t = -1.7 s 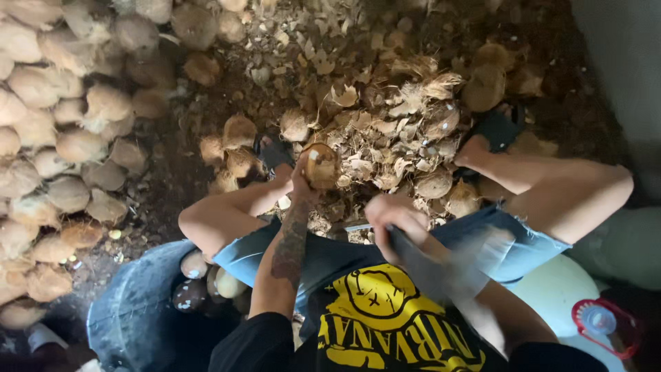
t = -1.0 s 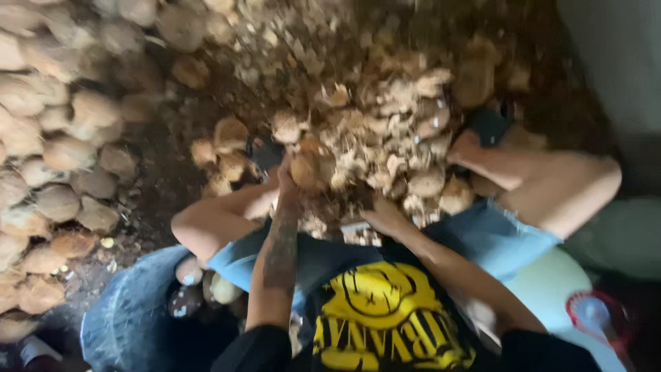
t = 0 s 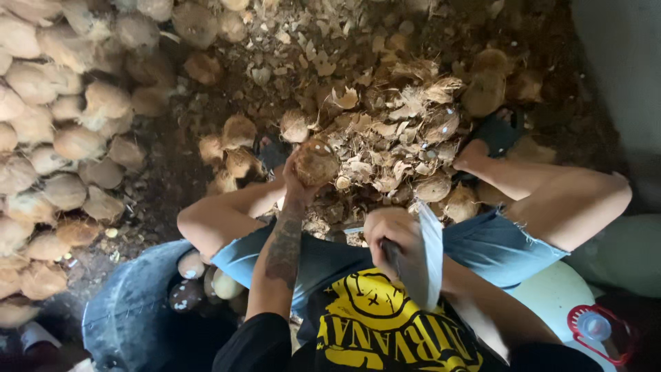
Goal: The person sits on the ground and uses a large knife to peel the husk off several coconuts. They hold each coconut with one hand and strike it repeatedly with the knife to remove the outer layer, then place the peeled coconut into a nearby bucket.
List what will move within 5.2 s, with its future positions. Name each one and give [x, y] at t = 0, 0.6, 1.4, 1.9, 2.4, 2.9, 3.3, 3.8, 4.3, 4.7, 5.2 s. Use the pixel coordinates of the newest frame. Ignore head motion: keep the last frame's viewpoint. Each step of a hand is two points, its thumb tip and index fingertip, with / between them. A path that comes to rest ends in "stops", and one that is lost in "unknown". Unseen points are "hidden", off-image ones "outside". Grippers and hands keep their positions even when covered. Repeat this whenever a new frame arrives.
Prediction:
brown coconut with white spots: [315, 163] [319, 172] [301, 159] [313, 159] [303, 169] [314, 173] [313, 167] [313, 172] [317, 183] [313, 176] [323, 175]
large broad-bladed knife: [417, 258] [422, 256] [334, 186] [357, 197] [375, 203] [371, 217] [370, 183] [366, 187] [359, 201] [343, 200] [399, 237]
left hand: [294, 153]/[311, 148] [297, 154]/[317, 160] [272, 153]/[296, 140] [292, 155]/[311, 146] [274, 156]/[301, 150] [294, 162]/[311, 158] [289, 145]/[320, 158] [286, 155]/[303, 155] [301, 161]/[315, 161] [298, 154]/[314, 155] [313, 155]/[318, 175]
right hand: [362, 248]/[366, 253] [371, 234]/[373, 230] [352, 236]/[358, 240] [363, 225]/[358, 216] [363, 267]/[366, 267] [366, 252]/[379, 256] [370, 235]/[371, 234] [370, 225]/[378, 237] [368, 225]/[375, 232] [373, 241]/[379, 240] [371, 235]/[378, 236]

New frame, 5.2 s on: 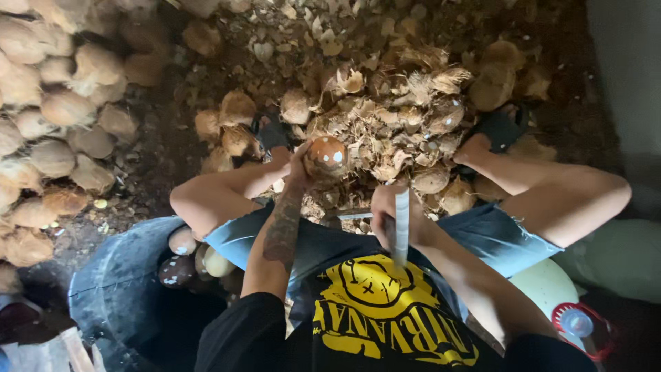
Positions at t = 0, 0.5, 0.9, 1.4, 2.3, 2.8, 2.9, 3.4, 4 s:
large broad-bladed knife: [400, 225] [460, 213] [369, 185] [362, 158] [366, 185] [355, 185] [372, 177] [351, 183] [365, 168]
left hand: [316, 136]/[320, 158] [315, 132]/[315, 157] [311, 131]/[316, 152] [305, 139]/[315, 144] [306, 132]/[322, 139] [299, 138]/[317, 141] [290, 136]/[311, 135] [305, 131]/[310, 134] [301, 135]/[318, 137]
right hand: [371, 222]/[378, 223] [380, 211]/[386, 221] [371, 226]/[372, 225] [369, 207]/[387, 225] [365, 218]/[375, 219] [363, 217]/[368, 218] [369, 209]/[377, 220] [346, 213]/[356, 206] [364, 213]/[365, 208]

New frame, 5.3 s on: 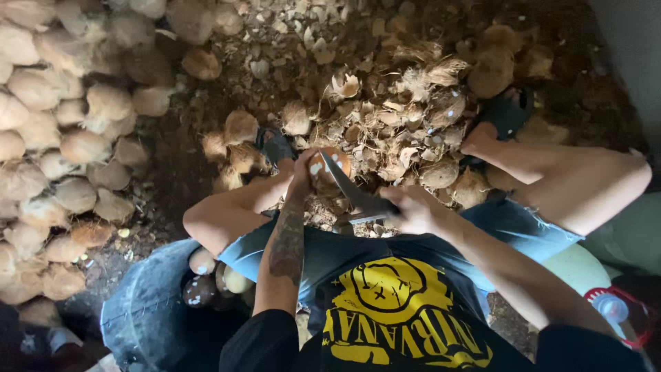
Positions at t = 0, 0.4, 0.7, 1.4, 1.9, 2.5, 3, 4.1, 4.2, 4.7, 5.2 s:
brown coconut with white spots: [328, 167] [329, 175] [325, 151] [320, 157] [321, 159] [314, 165] [319, 159] stops
large broad-bladed knife: [352, 190] [366, 198] [355, 174] [404, 217] [429, 225] [347, 185] [416, 211] [368, 191] [373, 196] [369, 180] [354, 177]
left hand: [321, 147]/[324, 150] [317, 149]/[326, 152] [310, 145]/[319, 156] [301, 145]/[315, 146] [302, 143]/[316, 148] [294, 149]/[314, 145] [308, 149]/[316, 147] [305, 145]/[316, 148] [303, 146]/[319, 148] [302, 148]/[321, 148] [312, 153]/[324, 152]
right hand: [389, 226]/[384, 215] [393, 223]/[392, 221] [377, 220]/[383, 216] [373, 223]/[375, 223] [379, 219]/[384, 222] [371, 211]/[380, 219] [371, 215]/[375, 216] [369, 208]/[377, 204] [374, 216]/[385, 215] [379, 221]/[385, 219] [368, 215]/[376, 210]

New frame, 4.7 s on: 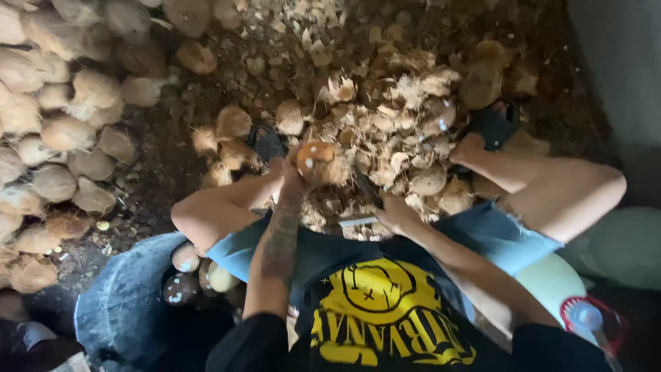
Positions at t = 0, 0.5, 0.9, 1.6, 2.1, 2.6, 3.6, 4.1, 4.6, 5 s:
large broad-bladed knife: [365, 183] [351, 179] [447, 229] [345, 183] [427, 241] [363, 165] [353, 179] [364, 172] [362, 171] [371, 164]
left hand: [300, 147]/[319, 148] [310, 153]/[321, 152] [308, 150]/[322, 154] [287, 146]/[309, 137] [301, 139]/[318, 135] [291, 142]/[312, 139] [299, 147]/[310, 142] [294, 148]/[306, 144] [289, 145]/[308, 143] [296, 146]/[316, 145]
right hand: [372, 225]/[378, 223] [363, 217]/[370, 213] [372, 217]/[377, 217] [352, 232]/[375, 245] [379, 266]/[370, 241] [367, 228]/[370, 233] [366, 223]/[375, 220] [368, 217]/[378, 218] [361, 217]/[371, 216] [369, 209]/[379, 218]

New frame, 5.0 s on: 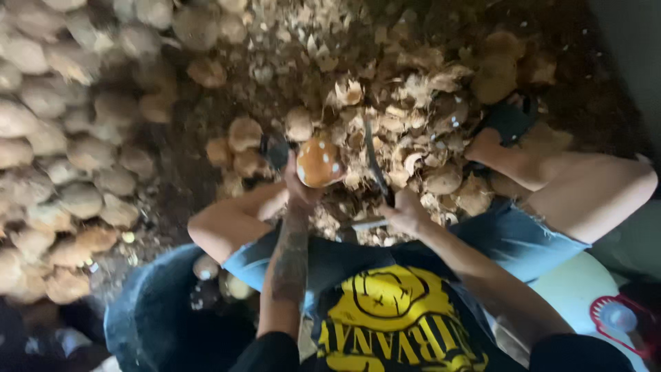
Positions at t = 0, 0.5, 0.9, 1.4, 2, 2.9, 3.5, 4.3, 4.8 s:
large broad-bladed knife: [376, 163] [362, 187] [386, 212] [359, 179] [406, 194] [353, 190] [371, 191] [355, 187] [494, 260]
left hand: [300, 149]/[320, 147] [307, 150]/[325, 151] [298, 145]/[324, 144] [295, 141]/[314, 140] [300, 144]/[323, 144] [299, 143]/[319, 133] [296, 147]/[314, 147] [295, 139]/[317, 136] [300, 148]/[312, 143]
right hand: [376, 209]/[387, 218] [376, 231]/[376, 228] [377, 226]/[381, 229] [371, 264]/[377, 267] [390, 217]/[398, 228] [375, 239]/[378, 228] [378, 216]/[385, 226] [373, 234]/[379, 242] [388, 244]/[392, 243]

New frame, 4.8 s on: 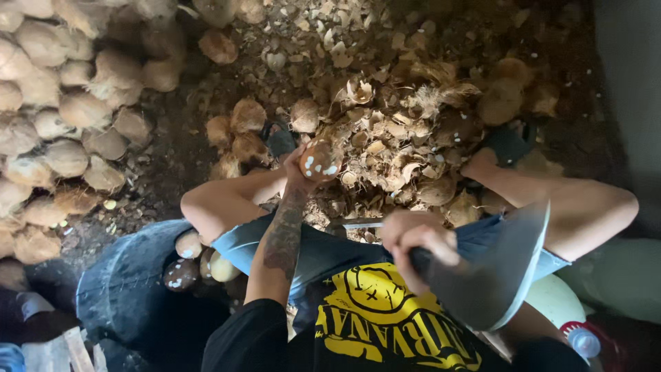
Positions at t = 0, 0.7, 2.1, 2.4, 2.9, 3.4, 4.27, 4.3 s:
large broad-bladed knife: [487, 274] [367, 194] [372, 177] [355, 202] [392, 241] [356, 215] [349, 213] [348, 219]
left hand: [304, 147]/[317, 144] [303, 150]/[319, 146] [315, 137]/[330, 147] [307, 150]/[323, 151] [294, 145]/[314, 144] [299, 141]/[319, 142] [301, 146]/[326, 146] [303, 147]/[325, 147]
right hand: [386, 249]/[390, 248] [370, 230]/[377, 238] [371, 219]/[384, 219] [368, 235]/[368, 226] [362, 218]/[367, 218] [364, 247]/[364, 220] [361, 246]/[368, 223] [361, 242]/[367, 224]

